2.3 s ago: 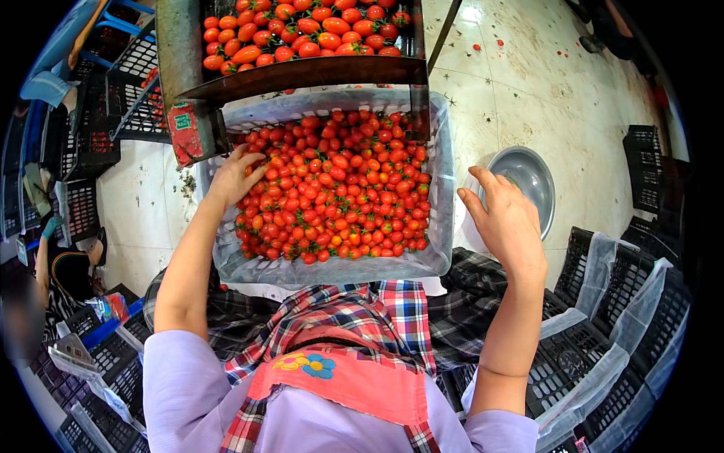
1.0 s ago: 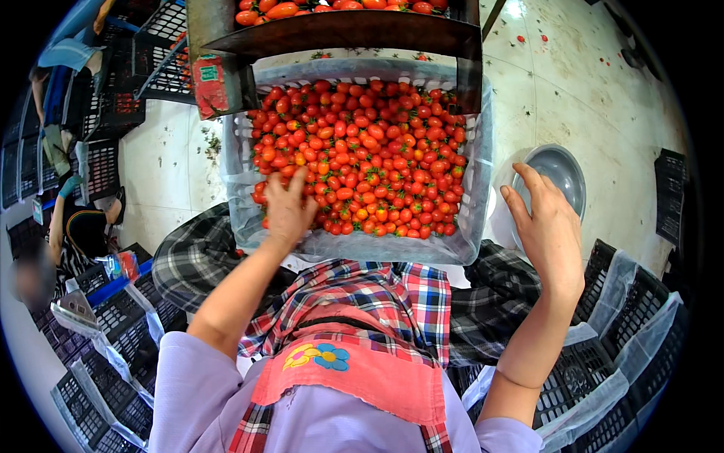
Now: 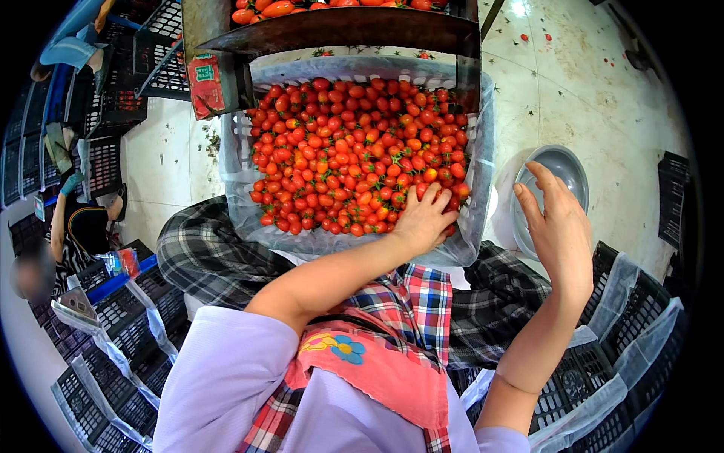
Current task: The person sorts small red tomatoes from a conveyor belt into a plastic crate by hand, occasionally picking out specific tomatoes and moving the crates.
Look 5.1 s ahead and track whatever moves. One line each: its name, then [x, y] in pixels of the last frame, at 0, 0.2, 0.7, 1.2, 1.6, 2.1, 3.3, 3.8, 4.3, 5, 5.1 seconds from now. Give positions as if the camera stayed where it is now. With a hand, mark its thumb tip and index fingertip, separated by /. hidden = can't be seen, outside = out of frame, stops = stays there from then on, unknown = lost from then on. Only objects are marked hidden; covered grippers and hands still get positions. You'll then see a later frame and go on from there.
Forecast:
small orange-red tomato: hidden hidden hidden hidden [375, 167] [118, 25] hidden hidden hidden hidden hidden
left hand: [445, 231]/[451, 213] [408, 238]/[416, 225] [300, 223]/[313, 207] [371, 155]/[366, 140] [373, 178]/[366, 158] [130, 77]/[140, 71] [317, 109]/[297, 43] [335, 111]/[317, 58] [341, 81]/[324, 40] [326, 71]/[322, 50] [326, 65]/[318, 37]
right hand: [524, 187]/[536, 168] [520, 179]/[531, 162] [512, 174]/[524, 156] [510, 171]/[523, 159] [511, 162]/[523, 149] [502, 133]/[515, 115] [394, 118]/[405, 95] [396, 30]/[403, 14] [377, 59]/[388, 42] outside [350, 18]/outside

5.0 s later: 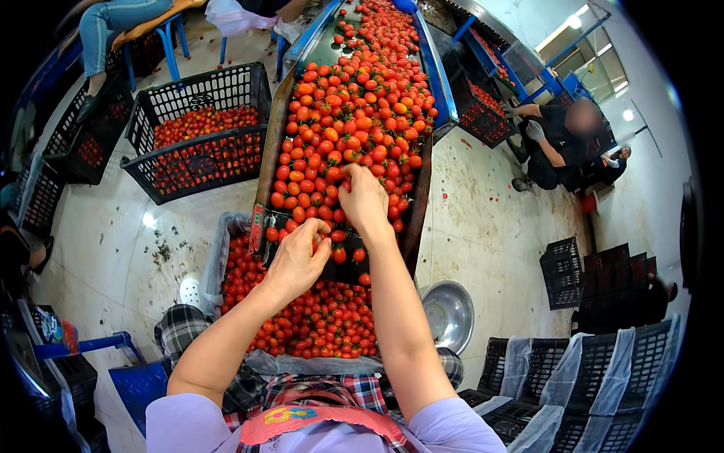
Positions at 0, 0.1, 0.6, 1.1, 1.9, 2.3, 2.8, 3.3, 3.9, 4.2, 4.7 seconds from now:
handful of orange-red tomatoes: hidden hidden [315, 249] [300, 247] [316, 251] [320, 246] [319, 248] [322, 249] [318, 238] [315, 236] [321, 241]
left hand: [327, 244]/[324, 228] [329, 241]/[326, 220] [324, 220]/[320, 220] [304, 215]/[316, 210] [316, 214]/[332, 218] [321, 218]/[328, 219] [319, 221]/[328, 215] [326, 224]/[334, 218] [304, 208]/[325, 204] [306, 208]/[321, 206] [313, 212]/[327, 211]
right hand: [346, 187]/[350, 172] [340, 207]/[347, 192] [334, 159]/[339, 147] [322, 209]/[324, 203] [350, 214]/[349, 195] [349, 174]/[349, 162] [367, 180]/[370, 164] [363, 154]/[365, 147] [344, 205]/[349, 190] [388, 174]/[390, 165] [357, 180]/[371, 164]

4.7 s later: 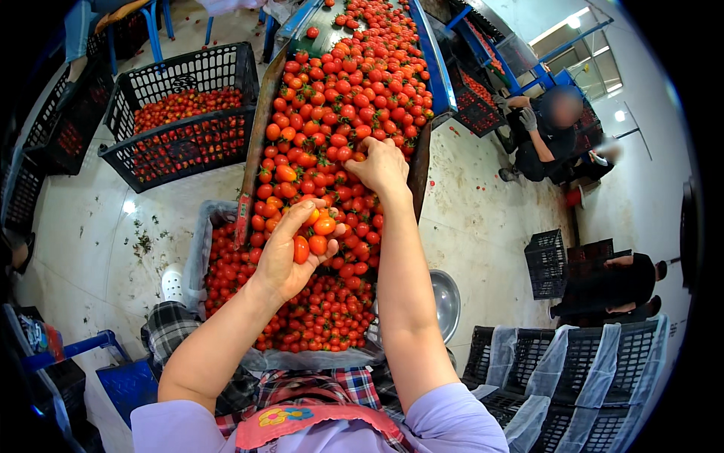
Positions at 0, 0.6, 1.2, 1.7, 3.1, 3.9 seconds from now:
handful of orange-red tomatoes: [313, 233] [309, 232] [303, 224] [252, 203] hidden hidden
left hand: [305, 202]/[320, 201] [303, 202]/[318, 201] [283, 196]/[309, 197] [223, 183]/[244, 176] [234, 74]/[219, 64] [311, 259]/[312, 226]
right hand: [348, 167]/[363, 150] [354, 184]/[362, 171] [299, 240]/[312, 211] [220, 235]/[243, 203] [355, 248]/[363, 235] [323, 258]/[347, 232]

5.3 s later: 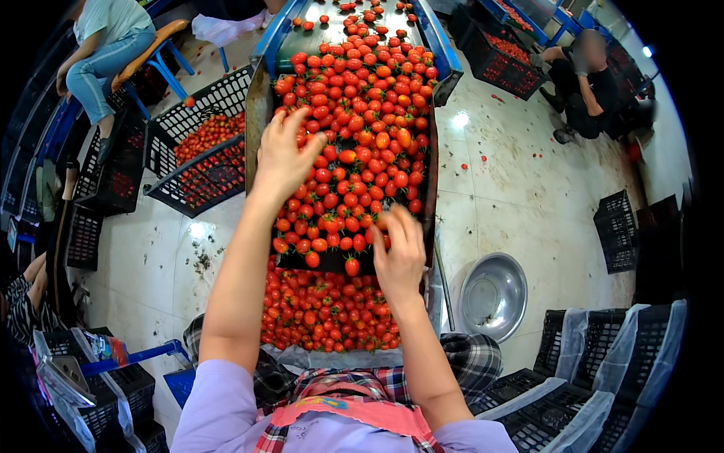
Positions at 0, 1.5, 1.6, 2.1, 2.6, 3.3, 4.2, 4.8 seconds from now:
handful of orange-red tomatoes: hidden [340, 172] [320, 166] [331, 199] [328, 235] [306, 253] [147, 164] hidden
left hand: [320, 137]/[302, 109] [344, 182]/[339, 169] [334, 160]/[329, 156] [337, 169]/[342, 176] [318, 204]/[334, 205] [293, 222]/[314, 220] [174, 152]/[168, 151] [305, 206]/[305, 198]
right hand: [378, 229]/[384, 214] [382, 205]/[393, 193] [382, 206]/[390, 194] [399, 158]/[411, 150] [397, 151]/[415, 144] [373, 170]/[359, 181] [340, 274]/[339, 264] [388, 258]/[385, 253]

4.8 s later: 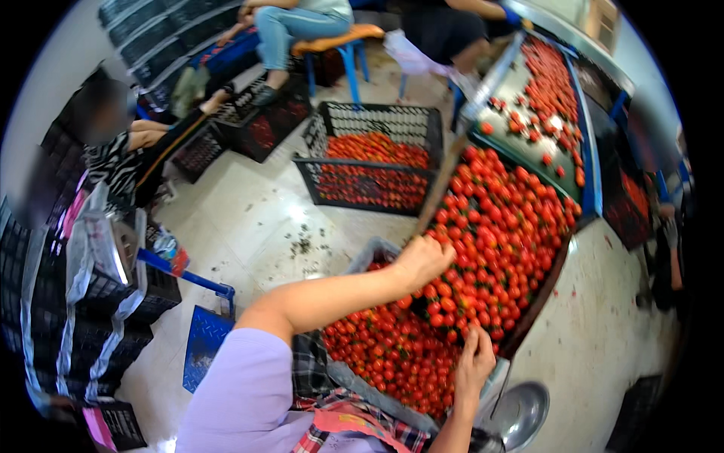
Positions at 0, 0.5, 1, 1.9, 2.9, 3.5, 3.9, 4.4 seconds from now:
left hand: [428, 255]/[431, 250] [454, 219]/[451, 195] [444, 292]/[446, 269] [488, 230]/[483, 206] [463, 242]/[458, 209] [500, 238]/[504, 224] [436, 324]/[446, 310] [403, 354]/[409, 339]
right hand: [471, 329]/[470, 325] [479, 291]/[498, 278] [459, 287]/[471, 276] [496, 250]/[505, 240] [488, 266]/[520, 258] [498, 247]/[512, 234] [440, 334]/[456, 318] [510, 369]/[513, 362]

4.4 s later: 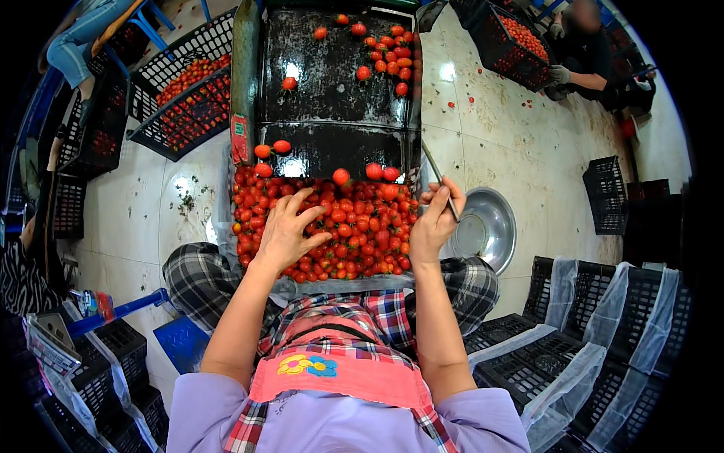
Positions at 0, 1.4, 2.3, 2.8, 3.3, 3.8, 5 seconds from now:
plastic-lined crate of tomatoes: [326, 224] [326, 224] [326, 224] [326, 224] [326, 224] [326, 224] [321, 204]
dark metal chute gate: [333, 153] [331, 115] stops
thin metal lever: [440, 181] [444, 75] stops
left hand: [323, 232]/[319, 213] [350, 208]/[352, 182] [265, 189]/[265, 170] [310, 269]/[315, 252] [266, 251]/[259, 235] [343, 180]/[337, 152] [218, 228]/[219, 247]
right hand: [441, 188]/[440, 181] [366, 202]/[369, 179] [323, 268]/[325, 246] [373, 239]/[379, 224] [387, 225]/[394, 206] [353, 174]/[354, 151] [438, 229]/[435, 243]

